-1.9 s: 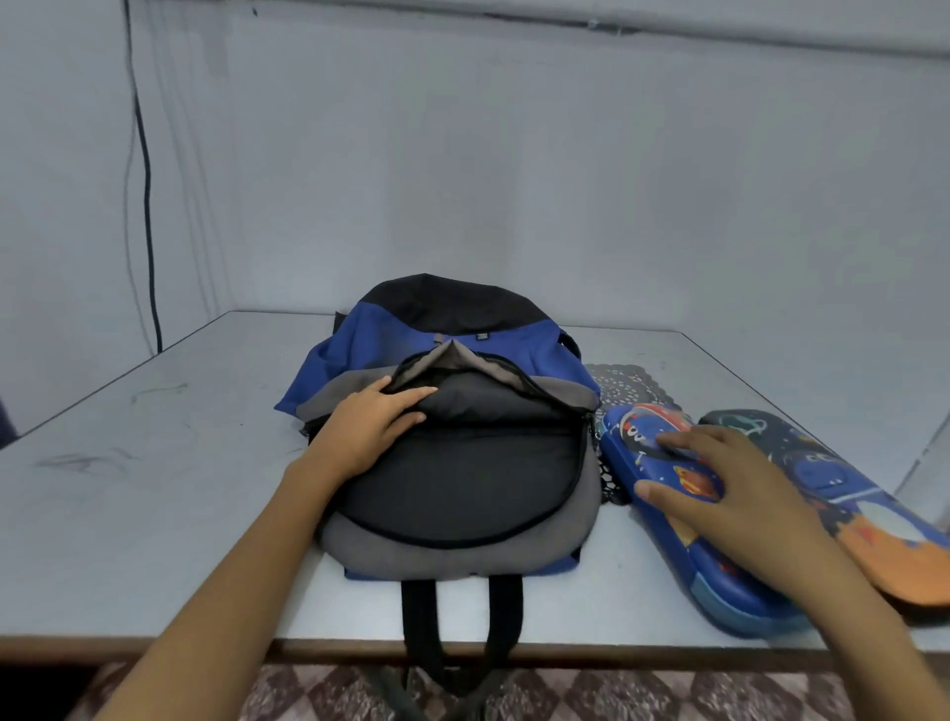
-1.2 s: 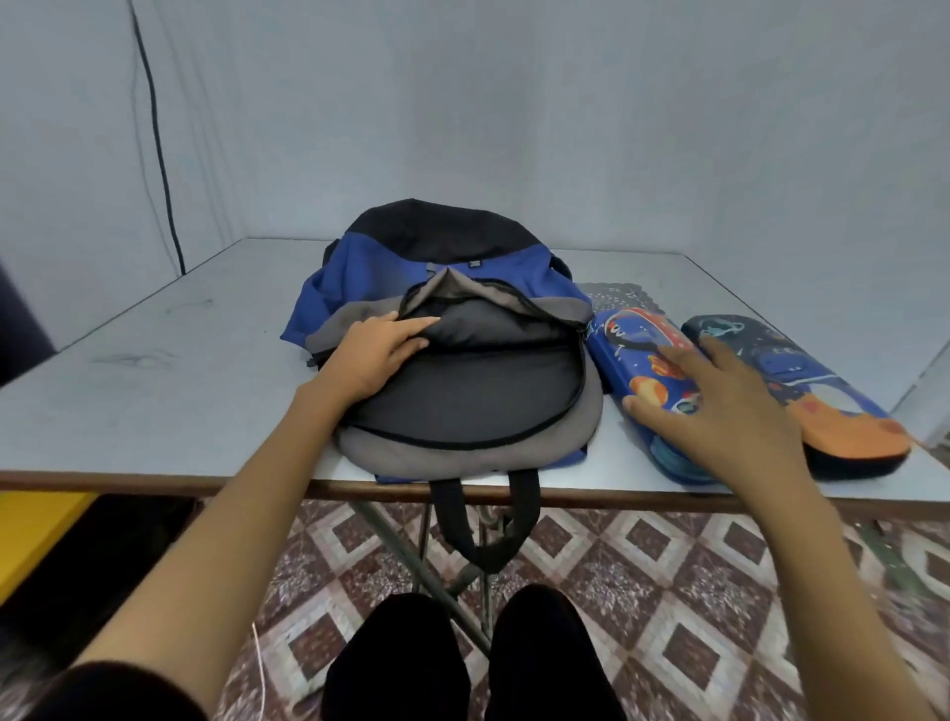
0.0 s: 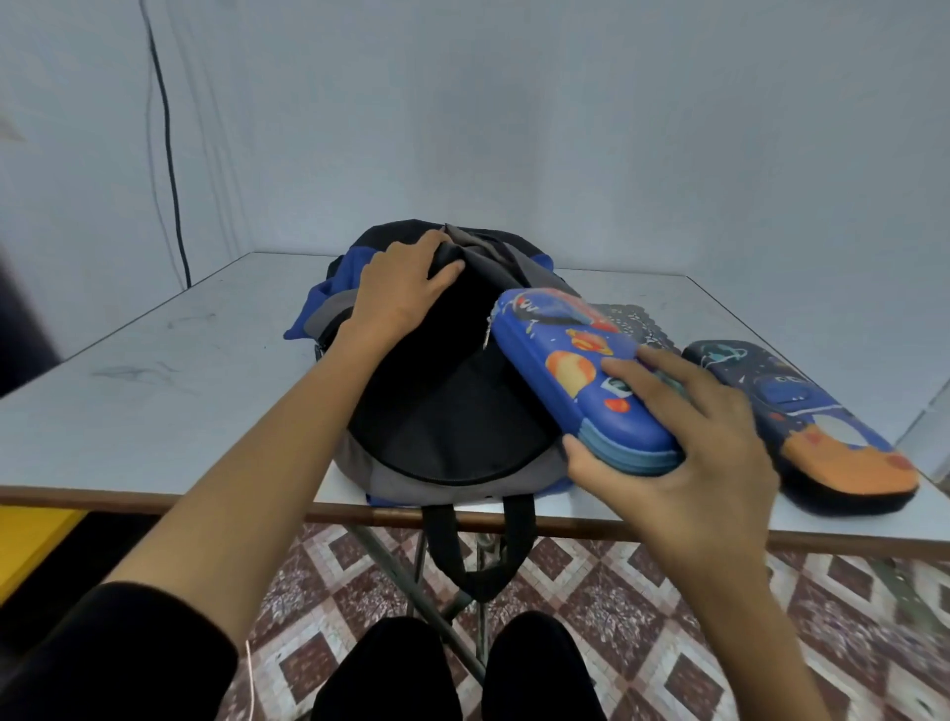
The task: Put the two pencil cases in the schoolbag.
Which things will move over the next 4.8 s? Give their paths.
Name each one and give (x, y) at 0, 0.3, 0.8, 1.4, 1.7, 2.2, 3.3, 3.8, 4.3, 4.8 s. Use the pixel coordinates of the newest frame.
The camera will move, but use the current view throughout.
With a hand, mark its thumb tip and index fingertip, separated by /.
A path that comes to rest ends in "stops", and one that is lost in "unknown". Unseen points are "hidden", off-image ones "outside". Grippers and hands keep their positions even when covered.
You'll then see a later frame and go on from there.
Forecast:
bright blue space-print pencil case: (582, 376) (519, 367) (496, 342) (499, 339) (482, 335) (477, 325) (536, 323) (492, 328) stops
dark navy and orange pencil case: (802, 421) (802, 421) (802, 421) (802, 421) (802, 421) (802, 421) (802, 421) (802, 421) (802, 421) (775, 409)
left hand: (460, 257)/(445, 241) (457, 254)/(446, 239) (455, 254)/(450, 238) (454, 271)/(445, 253) (451, 270)/(446, 253) (447, 272)/(444, 249) (446, 278)/(441, 249) (447, 283)/(441, 255) (448, 300)/(442, 270) (456, 302)/(450, 270)
right hand: (576, 446)/(604, 368) (502, 427)/(528, 362) (459, 392)/(488, 328) (499, 387)/(472, 328) (495, 349)/(469, 303) (490, 344)/(474, 313) (475, 349)/(471, 324) (503, 385)/(498, 339) (665, 407)/(713, 340) (744, 443)/(794, 378)

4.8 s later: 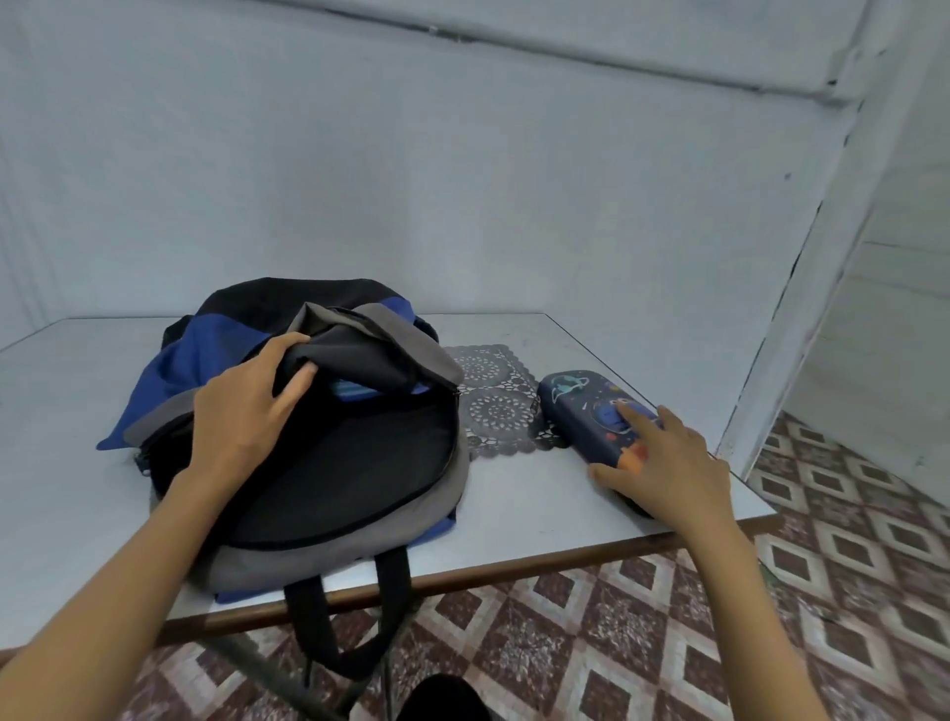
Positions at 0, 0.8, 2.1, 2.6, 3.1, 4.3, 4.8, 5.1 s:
blue, gray and black backpack: (301, 431) (310, 429) (316, 415) (317, 419) stops
dark navy and orange pencil case: (609, 431) (549, 398) (269, 450) (241, 437) hidden hidden hidden hidden
left hand: (309, 363)/(300, 331) (311, 356)/(303, 325) (310, 334)/(309, 317) (310, 332)/(313, 314) (308, 333)/(316, 311) (307, 345)/(315, 321) (307, 366)/(305, 336) (296, 377)/(297, 352)
right hand: (591, 464)/(622, 400) (548, 452)/(560, 393) (268, 512)/(294, 414) (229, 450)/(270, 388) (261, 418)/(265, 368) (262, 397)/(268, 345) (266, 453)/(278, 400) (298, 432)/(294, 422)

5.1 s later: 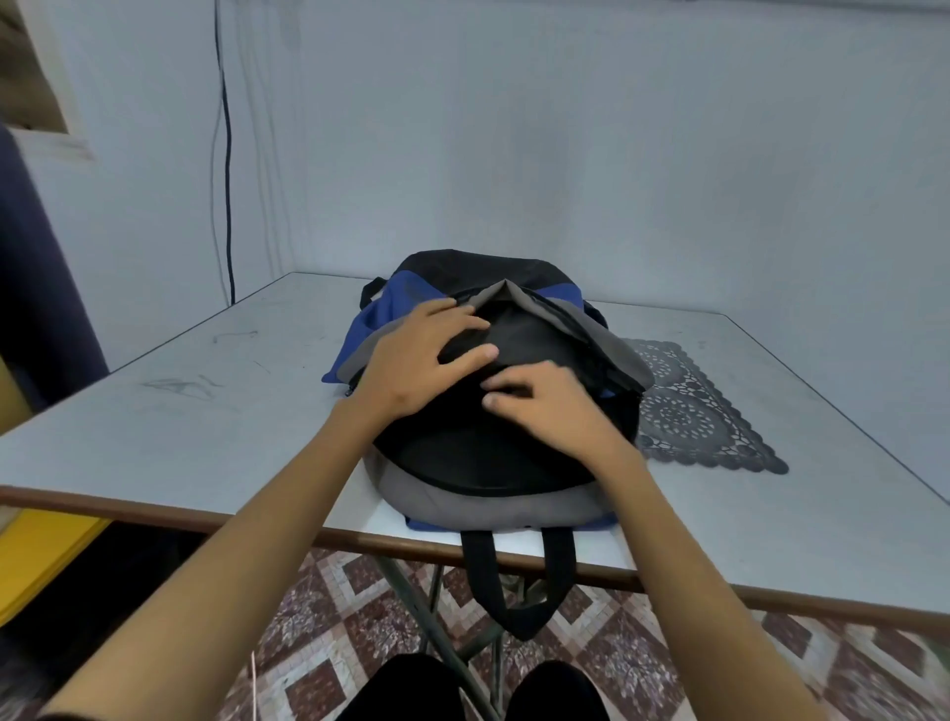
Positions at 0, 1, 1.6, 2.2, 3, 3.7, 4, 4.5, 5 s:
left hand: (488, 344)/(488, 321) (393, 414)/(401, 396) (327, 414)/(346, 355) (346, 404)/(356, 396) (343, 401)/(349, 377) (341, 410)/(350, 400) (345, 428)/(352, 414) (364, 500)/(370, 485) (368, 485)/(375, 477)
right hand: (483, 396)/(477, 386) (637, 436)/(615, 411) (635, 437)/(607, 429) (403, 317)/(434, 343) (354, 372)/(383, 377) (382, 374)/(395, 374) (387, 370)/(396, 373) (385, 369)/(394, 374) (371, 368)/(373, 358)

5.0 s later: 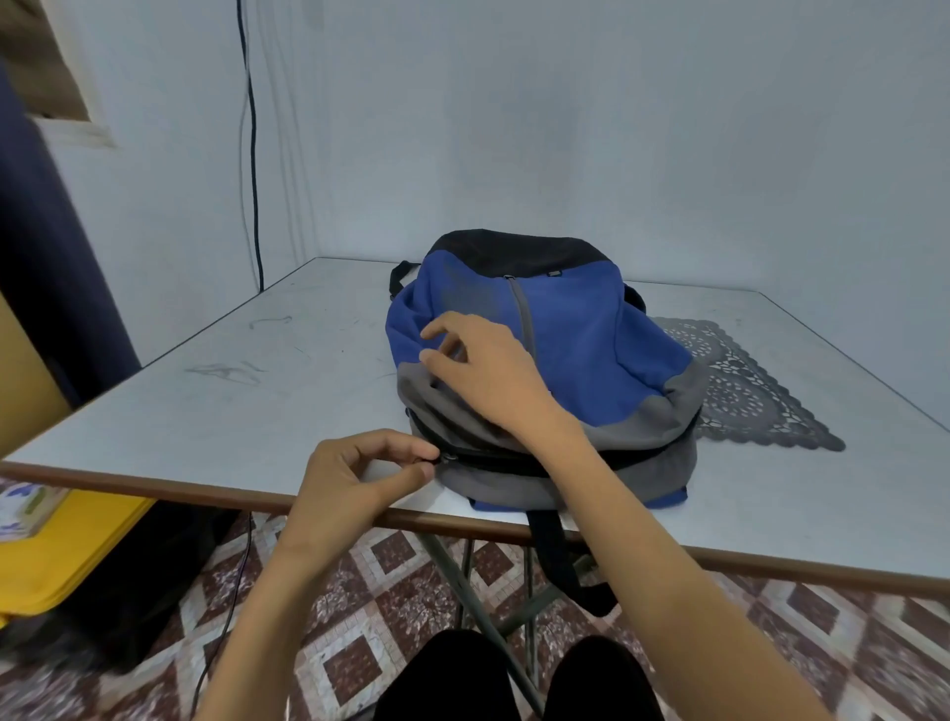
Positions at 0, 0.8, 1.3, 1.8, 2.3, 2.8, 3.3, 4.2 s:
left hand: (430, 467)/(439, 459) (419, 421)/(422, 447) (441, 379)/(433, 374) (417, 418)/(417, 350) (406, 413)/(405, 346) (404, 411)/(411, 346) (680, 479)/(642, 457) (657, 481)/(629, 477)
right hand: (425, 351)/(424, 341) (447, 464)/(443, 461) (458, 466)/(448, 463) (466, 472)/(462, 472) (603, 494)/(610, 497) (679, 471)/(687, 456) (680, 468)/(682, 467) (697, 446)/(691, 449)

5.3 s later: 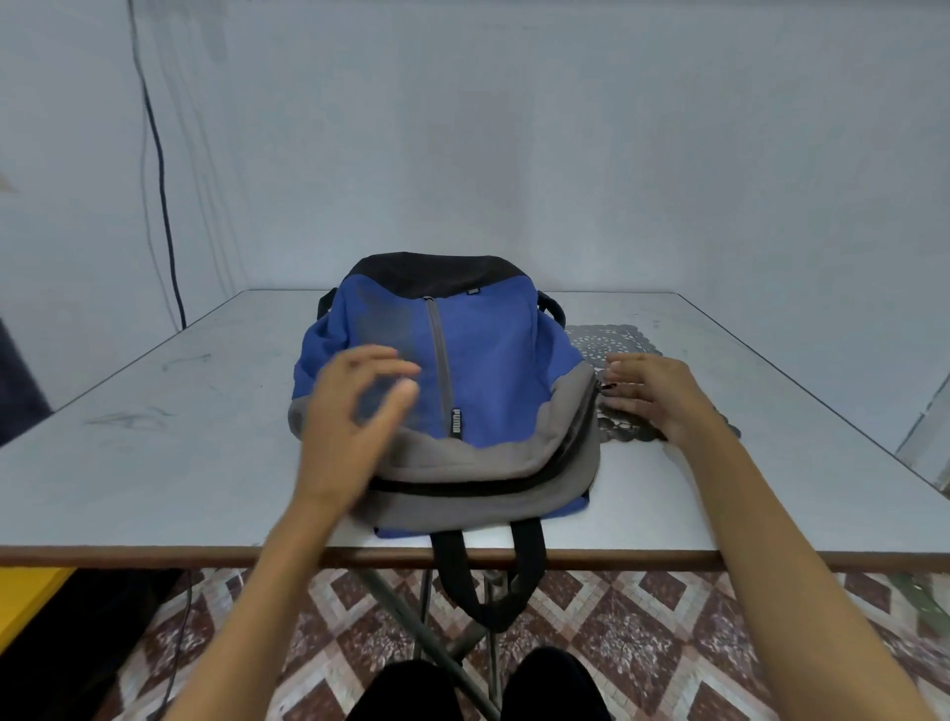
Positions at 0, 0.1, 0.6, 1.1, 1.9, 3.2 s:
blue, gray and black backpack: (445, 394) (445, 394) (455, 403) (480, 384) (480, 373) (477, 365)
left hand: (411, 384)/(416, 371) (320, 353)/(308, 333) (366, 360)/(349, 363) (391, 339)/(385, 339) (383, 311)/(369, 284) (390, 419)/(390, 385)
right hand: (611, 372)/(604, 364) (599, 351)/(597, 350) (530, 325)/(531, 336) (574, 344)/(569, 324) (569, 305)/(583, 280) (549, 418)/(537, 395)

